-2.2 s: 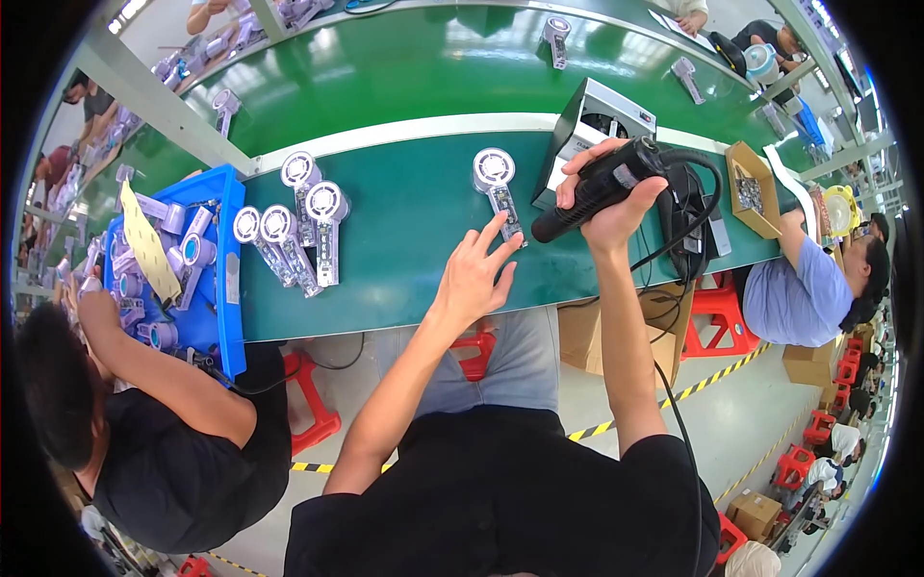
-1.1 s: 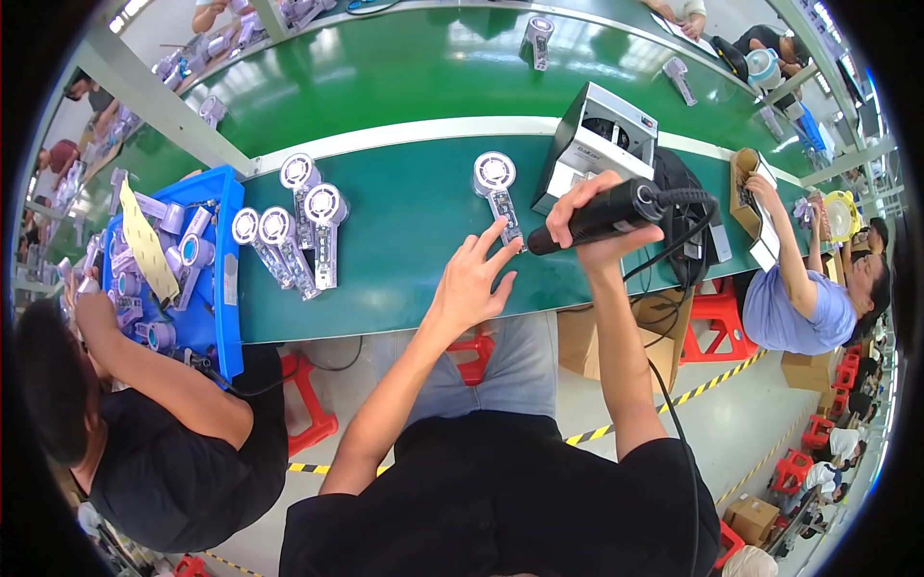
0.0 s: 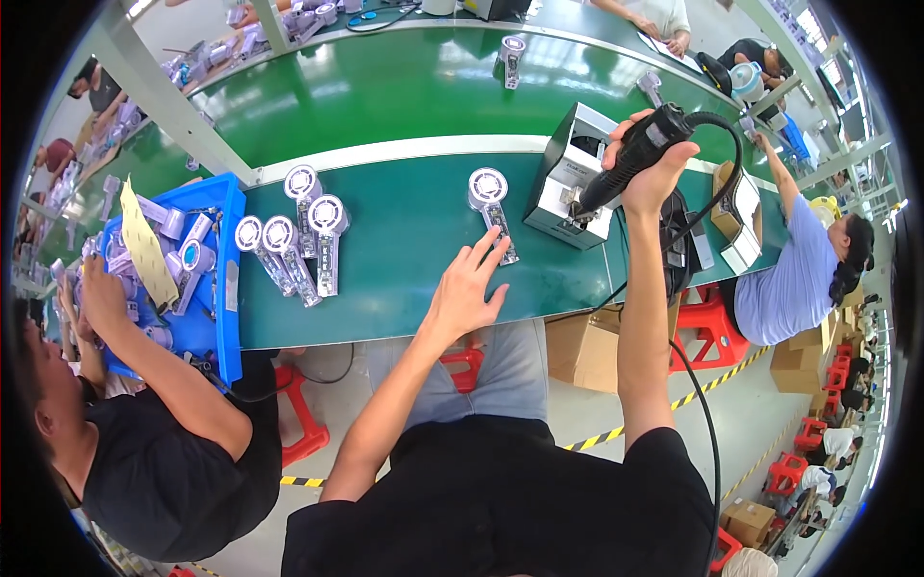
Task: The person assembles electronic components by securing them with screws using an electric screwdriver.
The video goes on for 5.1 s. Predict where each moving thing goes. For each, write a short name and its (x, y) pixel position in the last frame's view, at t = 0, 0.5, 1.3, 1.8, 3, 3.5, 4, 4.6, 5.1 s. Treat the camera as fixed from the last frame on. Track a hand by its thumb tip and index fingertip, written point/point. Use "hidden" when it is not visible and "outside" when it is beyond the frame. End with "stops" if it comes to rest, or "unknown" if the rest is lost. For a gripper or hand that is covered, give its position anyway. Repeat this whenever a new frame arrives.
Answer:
black electric screwdriver: (631, 159) (626, 163) (558, 236) (552, 237) (643, 257) (645, 164) (625, 164) (570, 180) (559, 193)
lilac handheld fan: (513, 59) (513, 59) (513, 59) (513, 59) (456, 53) (480, 159) (500, 233) stops
left hand: (501, 289)/(507, 241) (500, 289)/(508, 240) (499, 286)/(506, 243) (498, 284)/(505, 246) (453, 91)/(451, 80) (465, 211)/(460, 167) (502, 293)/(497, 250) stops
right hand: (699, 152)/(634, 117) (695, 138)/(627, 121) (615, 261)/(542, 206) (597, 270)/(532, 210) (692, 275)/(633, 237) (710, 170)/(635, 128) (696, 137)/(628, 120) (646, 184)/(560, 147) (616, 219)/(542, 168)

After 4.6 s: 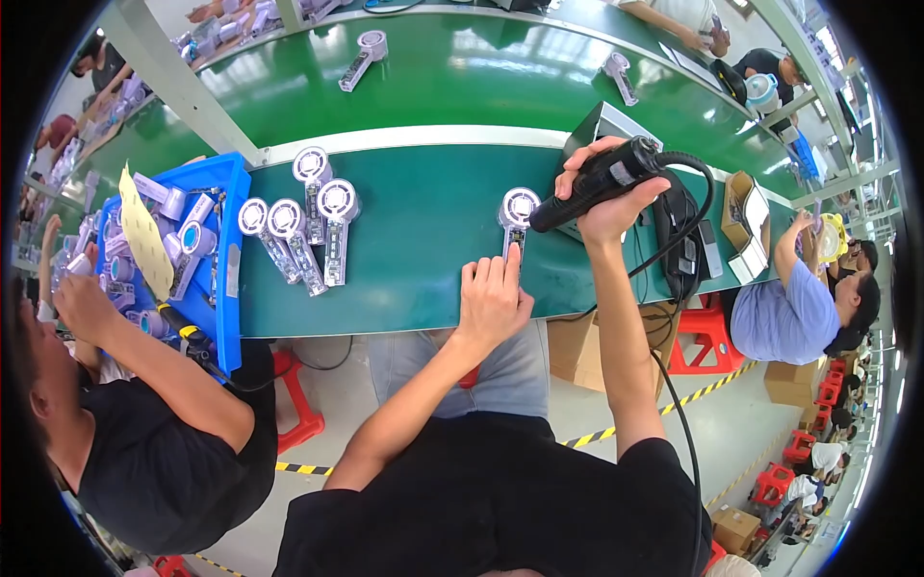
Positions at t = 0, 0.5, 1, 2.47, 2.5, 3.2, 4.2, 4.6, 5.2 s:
black electric screwdriver: (598, 182) (587, 194) (673, 170) (555, 180) (558, 181) (662, 167) (704, 183) (655, 162) (625, 221)
left hand: (514, 289)/(513, 244) (515, 291)/(515, 246) (515, 291)/(513, 246) (514, 292)/(514, 244) (514, 293)/(514, 244) (523, 275)/(524, 239) (525, 278)/(530, 256) stops
right hand: (675, 194)/(588, 147) (646, 227)/(569, 167) (745, 175)/(670, 132) (610, 200)/(528, 160) (614, 202)/(532, 159) (732, 159)/(661, 131) (779, 221)/(712, 145) (725, 144)/(655, 123) (701, 236)/(617, 189)

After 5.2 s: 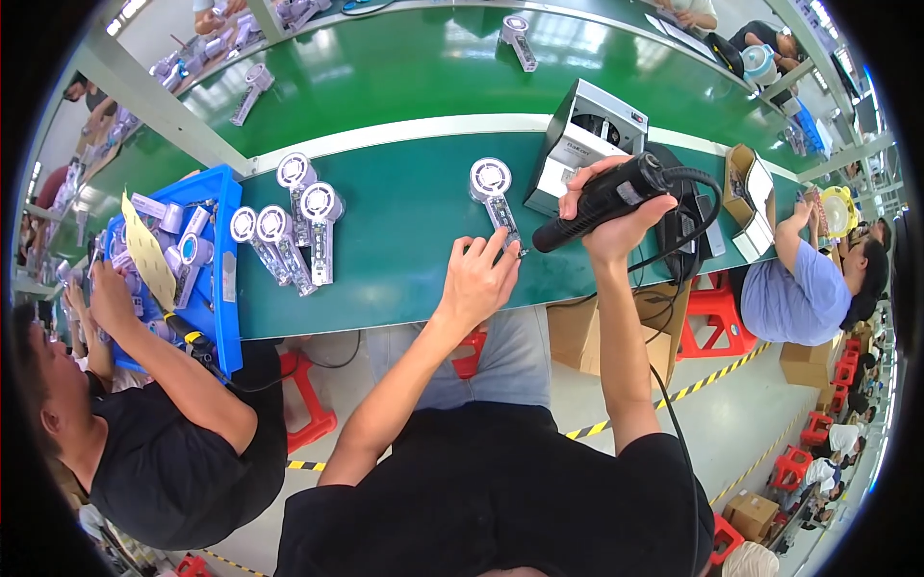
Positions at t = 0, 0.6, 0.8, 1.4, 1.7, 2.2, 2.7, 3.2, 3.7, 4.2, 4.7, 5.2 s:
black electric screwdriver: (603, 201) (593, 218) (598, 213) (641, 140) (624, 168) (575, 210) (568, 246) (626, 233) (631, 230) (657, 140) (628, 136) (574, 161)
lilac handheld fan: (495, 199) (495, 199) (495, 199) (495, 199) (495, 199) (495, 199) (495, 199) (450, 140) (336, 60) stops
lilac handheld fan: (518, 40) (518, 40) (518, 40) (518, 40) (518, 40) (518, 40) (518, 40) (518, 40) (442, 33) (470, 130) (506, 218) (499, 214)
left hand: (513, 263)/(516, 245) (514, 264)/(516, 245) (515, 266)/(516, 244) (512, 267)/(516, 227) (511, 266)/(515, 227) (508, 264)/(515, 227) (505, 263)/(515, 227) (466, 190)/(471, 168) (457, 70)/(451, 53) (459, 181)/(453, 149) (501, 267)/(497, 231) (510, 276)/(506, 234)
right hand: (686, 211)/(594, 167) (664, 250)/(579, 193) (680, 239)/(588, 182) (720, 131)/(635, 102) (713, 159)/(620, 128) (655, 225)/(560, 178) (624, 291)/(550, 221) (688, 264)/(615, 199) (620, 218)/(641, 204) (642, 106)/(665, 86) (630, 79)/(627, 87) (569, 124)/(567, 127)

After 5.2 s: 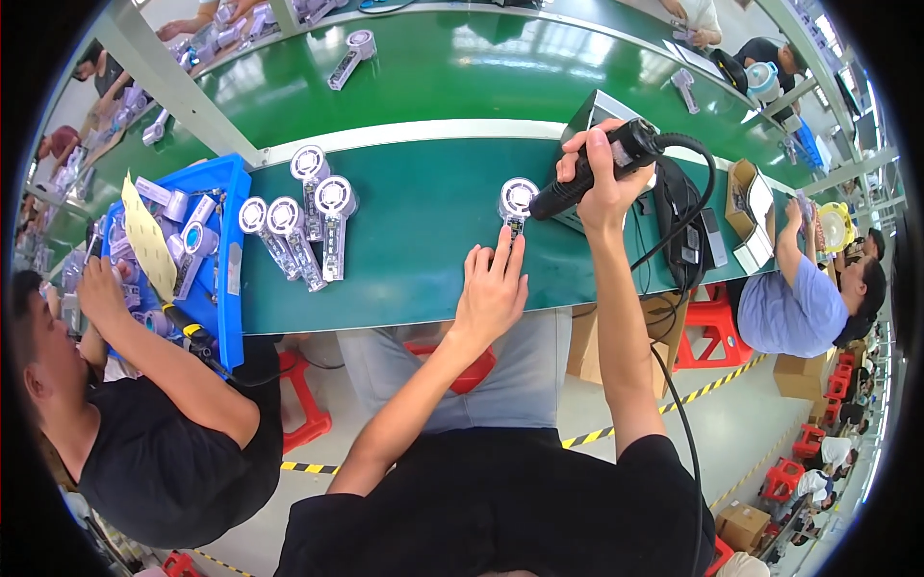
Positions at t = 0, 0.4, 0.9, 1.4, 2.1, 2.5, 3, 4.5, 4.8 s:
black electric screwdriver: (595, 167) (585, 174) (584, 180) (579, 181) (645, 149) (624, 161) (561, 169) (636, 168) (672, 159)
right hand: (592, 131)/(589, 134) (567, 145)/(571, 146) (565, 176)/(564, 160) (549, 180)/(553, 169) (702, 117)/(650, 98) (690, 130)/(626, 119) (606, 170)/(544, 137) (702, 137)/(635, 124) (734, 156)/(668, 121)

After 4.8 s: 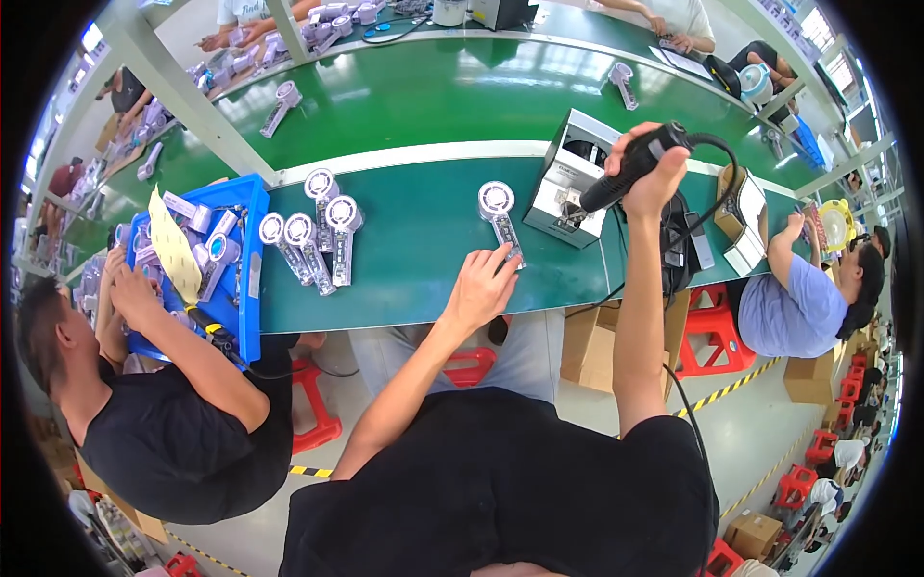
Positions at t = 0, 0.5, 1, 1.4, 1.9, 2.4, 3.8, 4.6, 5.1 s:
black electric screwdriver: (632, 167) (608, 155) (579, 218) (576, 235) (590, 221) (615, 151) (563, 225) (560, 247) (614, 253)
lilac handheld fan: (500, 218) (500, 218) (500, 218) (500, 218) (500, 218) (500, 218) (500, 218) (500, 218) (469, 166)
left hand: (512, 278)/(518, 258) (511, 279)/(517, 259) (513, 277)/(516, 260) (512, 278)/(516, 261) (514, 281)/(520, 256) (513, 280)/(518, 242) (513, 278)/(518, 242) (511, 273)/(520, 243) (478, 216)/(481, 189)
right hand: (688, 158)/(631, 133) (653, 113)/(606, 119) (629, 212)/(574, 186) (606, 254)/(562, 214) (648, 229)/(589, 195) (676, 123)/(612, 117) (621, 229)/(550, 201) (602, 278)/(545, 232) (665, 285)/(623, 227)

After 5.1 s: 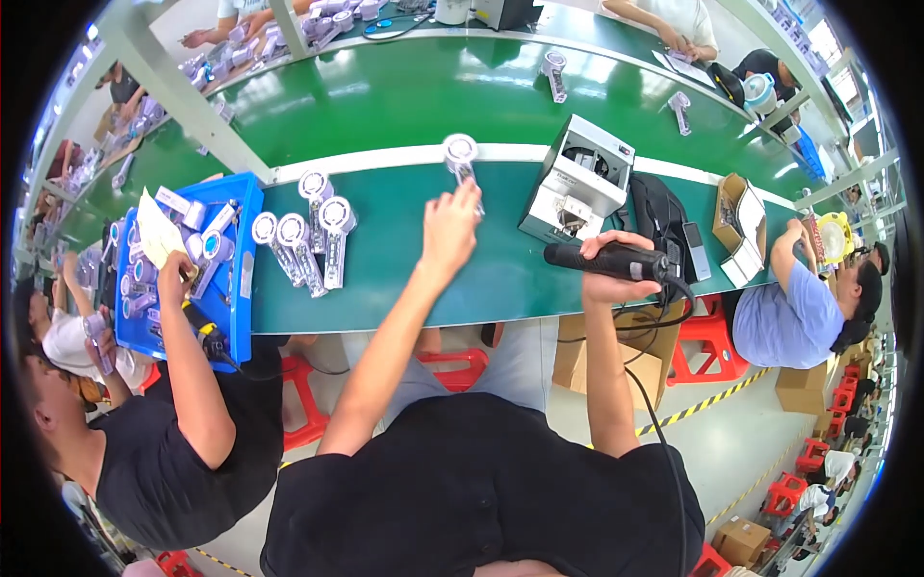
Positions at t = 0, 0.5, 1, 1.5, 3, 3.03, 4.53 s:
black electric screwdriver: (609, 261) (625, 265) (696, 230) (623, 172) (554, 209) (555, 209) (530, 197)
lilac handheld fan: (463, 167) (416, 90) (375, 98) stops
lilac handheld fan: (554, 75) (554, 75) (535, 69) (468, 191) (499, 242) stops
left hand: (471, 218)/(475, 191) (456, 121)/(464, 88) (531, 106)/(531, 95) (469, 239)/(465, 207) (508, 297)/(505, 261) stops
right hand: (660, 296)/(619, 235) (683, 308)/(650, 246) (735, 300)/(724, 217) (682, 169)/(621, 135) (592, 229)/(542, 185) (595, 228)/(542, 185) (574, 200)/(519, 170)

